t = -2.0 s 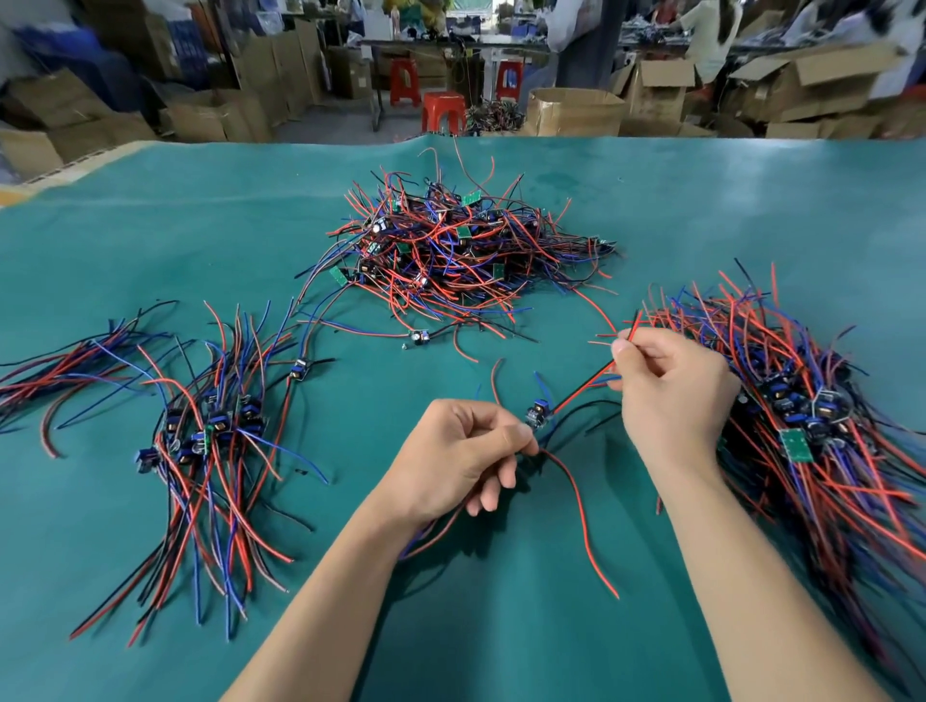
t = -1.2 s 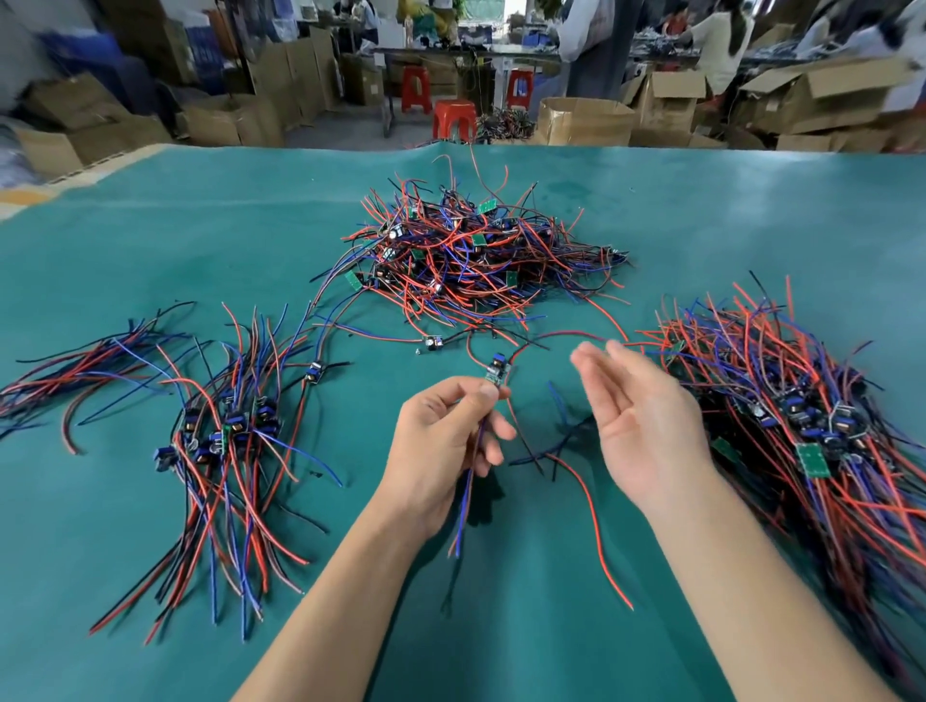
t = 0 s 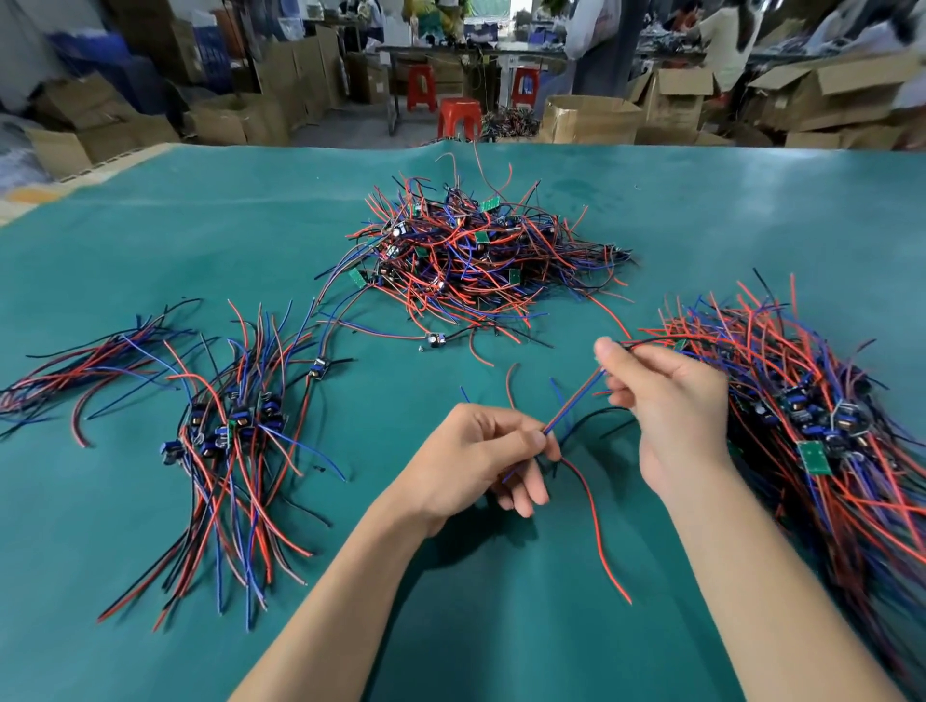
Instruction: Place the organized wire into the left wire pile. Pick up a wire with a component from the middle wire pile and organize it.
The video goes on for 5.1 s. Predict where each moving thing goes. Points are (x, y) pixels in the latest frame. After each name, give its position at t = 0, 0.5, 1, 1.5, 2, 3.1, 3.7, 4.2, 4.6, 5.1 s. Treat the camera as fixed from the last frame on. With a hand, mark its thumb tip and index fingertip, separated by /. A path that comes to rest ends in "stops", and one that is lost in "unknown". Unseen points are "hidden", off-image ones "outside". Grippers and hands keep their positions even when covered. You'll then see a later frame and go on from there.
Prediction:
small circuit module with red, black and blue wires: (612, 363) (553, 252) hidden hidden hidden hidden hidden hidden hidden hidden
small circuit module with red, black and blue wires: (435, 340) (435, 340) (455, 311) (478, 277) (539, 394) (563, 432) (528, 399) (595, 356) (684, 245) hidden
left hand: (536, 436)/(553, 460) (538, 460)/(559, 457) (522, 457)/(528, 445) (528, 450)/(546, 440) (527, 395)/(551, 429) (551, 424)/(558, 470) (517, 404)/(533, 427) (534, 416)/(546, 449) (529, 422)/(546, 442) (506, 445)/(538, 441)
right hand: (601, 343)/(609, 371) (540, 219)/(548, 250) (388, 327)/(382, 310) (476, 273)/(475, 266) (545, 405)/(519, 376) (671, 348)/(673, 350) (540, 380)/(528, 392) (594, 358)/(595, 353) (688, 231)/(681, 232) (335, 285)/(346, 291)

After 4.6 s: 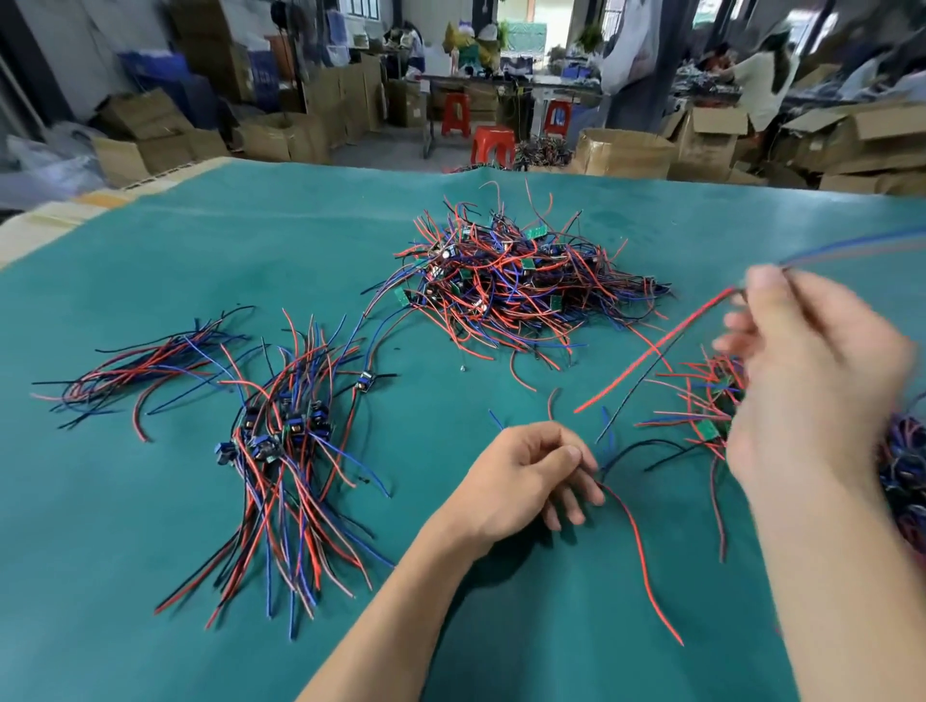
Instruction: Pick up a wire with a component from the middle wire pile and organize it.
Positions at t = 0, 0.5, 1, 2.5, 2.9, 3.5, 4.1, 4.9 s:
small circuit module with red, black and blue wires: hidden hidden (487, 305) (620, 404) (574, 415) (590, 444) (585, 441) (579, 436)
left hand: (575, 448)/(592, 469) (550, 469)/(585, 467) (568, 458)/(578, 457) (577, 440)/(590, 454) (572, 411)/(569, 455) (587, 455)/(580, 447) (595, 446)/(574, 477) (585, 442)/(585, 463)
right hand: (754, 273)/(745, 272) (391, 302)/(399, 307) (517, 317)/(509, 338) (622, 406)/(597, 399) (589, 421)/(563, 402) (660, 388)/(720, 363) (582, 422)/(575, 421) (590, 414)/(580, 426)

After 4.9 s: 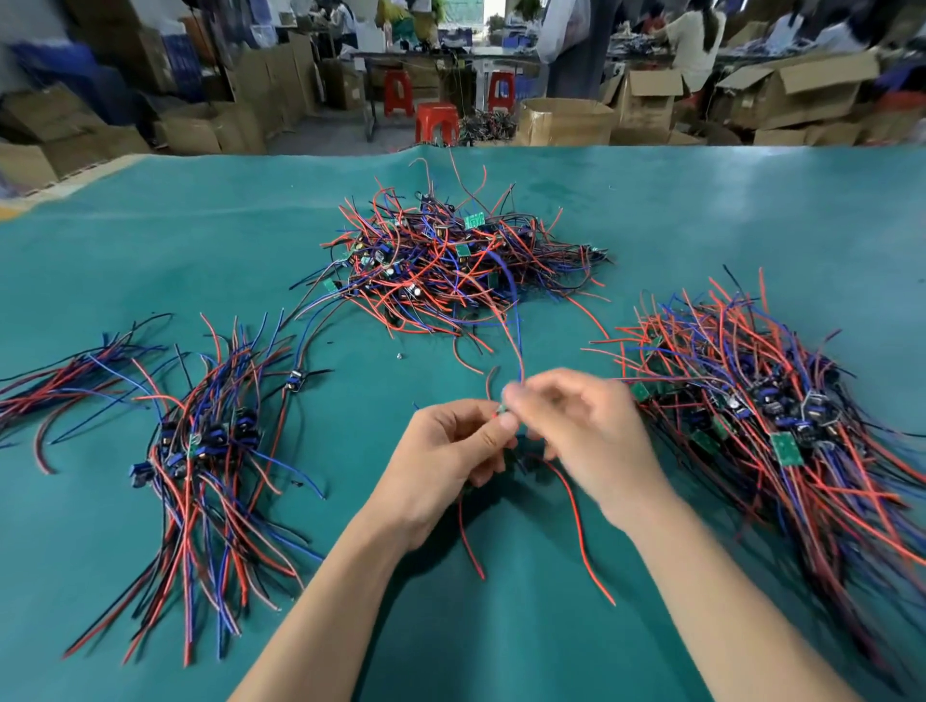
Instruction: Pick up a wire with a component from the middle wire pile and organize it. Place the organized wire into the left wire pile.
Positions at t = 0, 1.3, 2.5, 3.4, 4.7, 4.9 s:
small circuit module with red, black and blue wires: hidden (498, 277) (603, 312) (501, 397) (497, 382) (528, 369)
left hand: (514, 419)/(518, 439) (498, 420)/(509, 418) (462, 402)/(475, 389) (496, 400)/(502, 434) (496, 401)/(507, 435) (506, 421)/(522, 450)
right hand: (514, 390)/(510, 403) (525, 292)/(503, 292) (606, 312)/(583, 302) (504, 379)/(493, 380) (478, 396)/(479, 390) (506, 375)/(513, 377)

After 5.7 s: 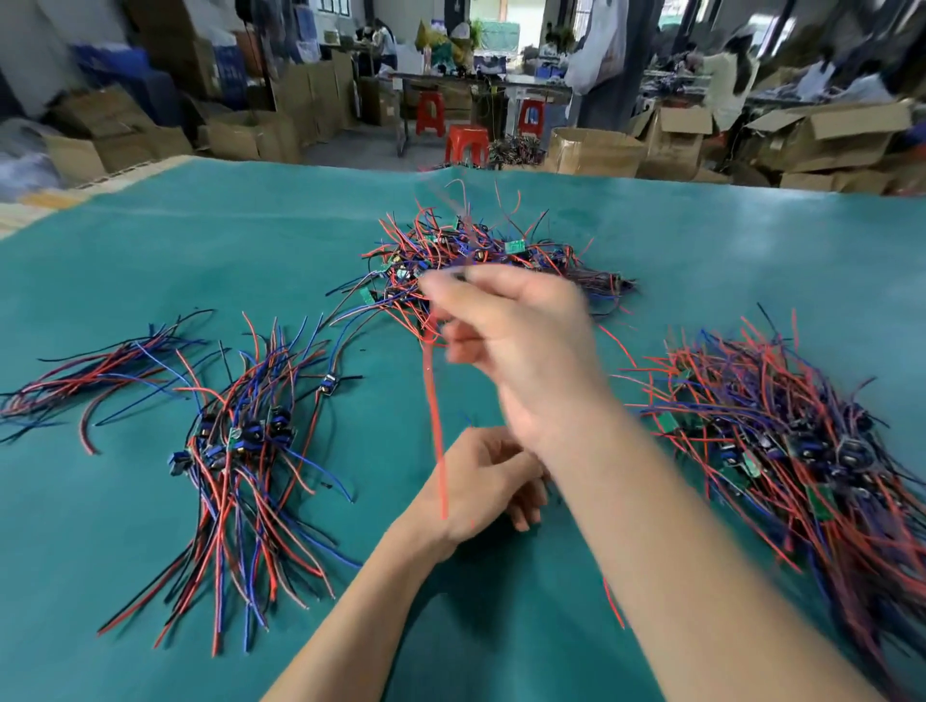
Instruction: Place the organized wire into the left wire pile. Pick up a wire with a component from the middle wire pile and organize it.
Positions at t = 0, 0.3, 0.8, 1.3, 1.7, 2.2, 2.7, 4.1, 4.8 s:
small circuit module with red, black and blue wires: (438, 290) (353, 352) (217, 453) stops
small circuit module with red, black and blue wires: hidden hidden hidden (448, 251) (464, 206) (537, 413) (547, 431) (549, 431) (883, 325)
left hand: (526, 470)/(547, 484) (518, 475)/(542, 486) (529, 468)/(546, 478) (525, 473)/(549, 475) (526, 470)/(547, 473) (537, 412)/(550, 435) (562, 444)/(561, 460) (544, 446)/(553, 462) (538, 446)/(557, 461)
right hand: (425, 286)/(429, 297) (313, 339)/(347, 337) (450, 316)/(448, 283) (467, 307)/(459, 287) (465, 203)/(460, 193) (542, 406)/(548, 391) (540, 414)/(539, 426) (537, 417)/(544, 410) (843, 283)/(834, 293)

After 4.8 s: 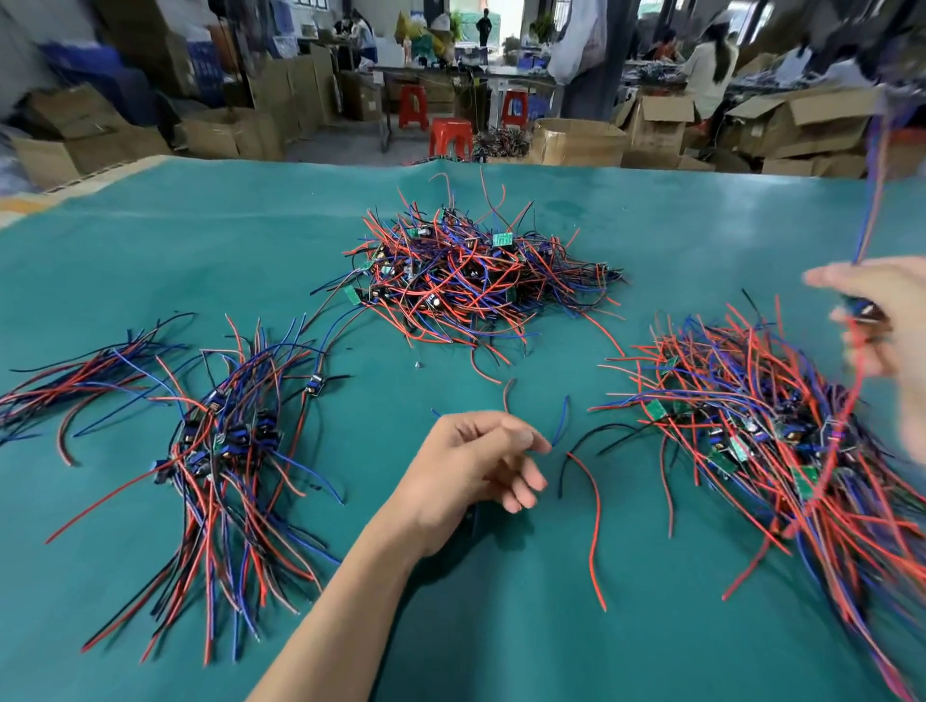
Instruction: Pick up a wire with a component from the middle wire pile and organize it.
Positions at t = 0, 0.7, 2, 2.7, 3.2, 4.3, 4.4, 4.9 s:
small circuit module with red, black and blue wires: (502, 239) (498, 241) (507, 403) (496, 411) (505, 423) (536, 432) (547, 442) (560, 458)
left hand: (527, 439)/(546, 453) (475, 433)/(487, 431) (479, 393)/(510, 400) (492, 388)/(501, 394) (509, 418)/(498, 412) (541, 437)/(548, 466) (547, 446)/(554, 478) (560, 466)/(572, 489)
right hand: (823, 266)/(814, 277) (519, 249)/(497, 250) (510, 418)/(514, 401) (518, 417)/(500, 403) (496, 408)/(525, 400) (539, 390)/(543, 401) (561, 381)/(570, 392) (672, 363)/(654, 376)

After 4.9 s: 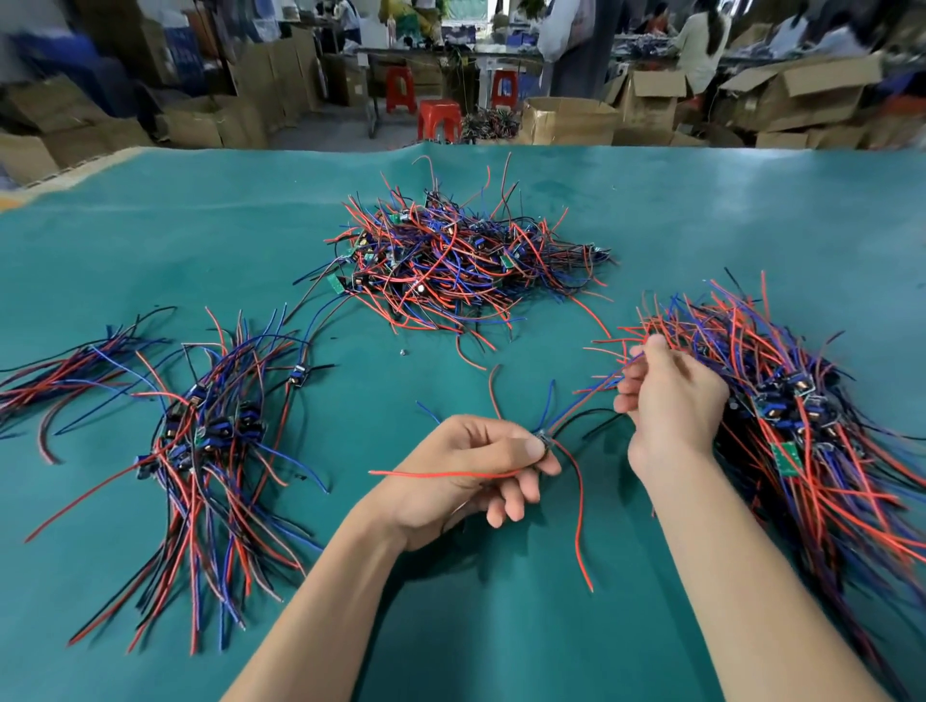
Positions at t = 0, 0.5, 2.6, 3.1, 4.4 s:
small circuit module with red, black and blue wires: (543, 439) (499, 402) hidden hidden hidden
small circuit module with red, black and blue wires: hidden hidden (468, 223) (474, 228) (487, 388)
left hand: (542, 447)/(554, 469) (506, 416)/(493, 404) (449, 460)/(466, 462) (531, 443)/(551, 443) (482, 388)/(493, 389)
right hand: (656, 341)/(638, 355) (487, 401)/(483, 395) (487, 232)/(472, 218) (461, 236)/(468, 227) (479, 406)/(499, 377)

